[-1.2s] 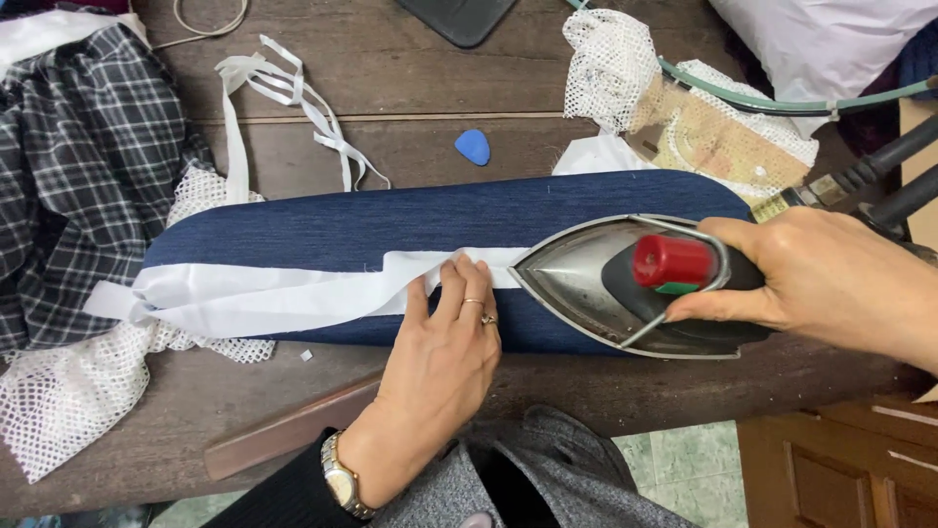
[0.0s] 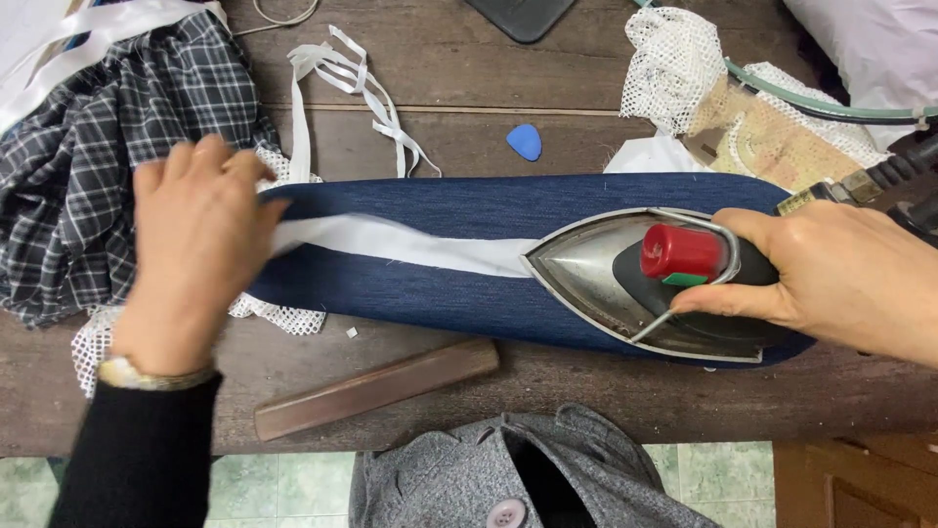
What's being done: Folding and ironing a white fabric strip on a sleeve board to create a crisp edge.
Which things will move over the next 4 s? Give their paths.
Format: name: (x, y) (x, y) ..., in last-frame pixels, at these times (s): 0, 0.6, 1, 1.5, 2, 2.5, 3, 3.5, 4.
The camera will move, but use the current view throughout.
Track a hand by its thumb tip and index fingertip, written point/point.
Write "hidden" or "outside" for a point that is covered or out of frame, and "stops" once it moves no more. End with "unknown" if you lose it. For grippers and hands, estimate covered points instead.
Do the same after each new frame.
steam iron with red cap: (654, 285) (653, 283) (652, 283) (652, 282) (653, 283) (651, 282) (634, 278) (621, 274) (623, 273)
wide white fabric strip: (366, 236) (355, 233) (350, 234) (350, 250) (357, 240) (353, 241) (351, 240) (341, 240) (358, 246)
left hand: (296, 202)/(278, 186) (468, 255)/(461, 263) (483, 243)/(451, 251) (480, 252)/(458, 248) (489, 265)/(483, 258) (475, 264)/(476, 253) (471, 260)/(477, 250) (442, 257)/(451, 246) (374, 250)/(398, 238)
right hand: (684, 309)/(739, 260) (683, 310)/(740, 257) (686, 311)/(740, 256) (687, 309)/(736, 258) (689, 309)/(743, 261) (687, 310)/(734, 256) (668, 307)/(723, 257) (653, 304)/(708, 247) (653, 305)/(705, 247)

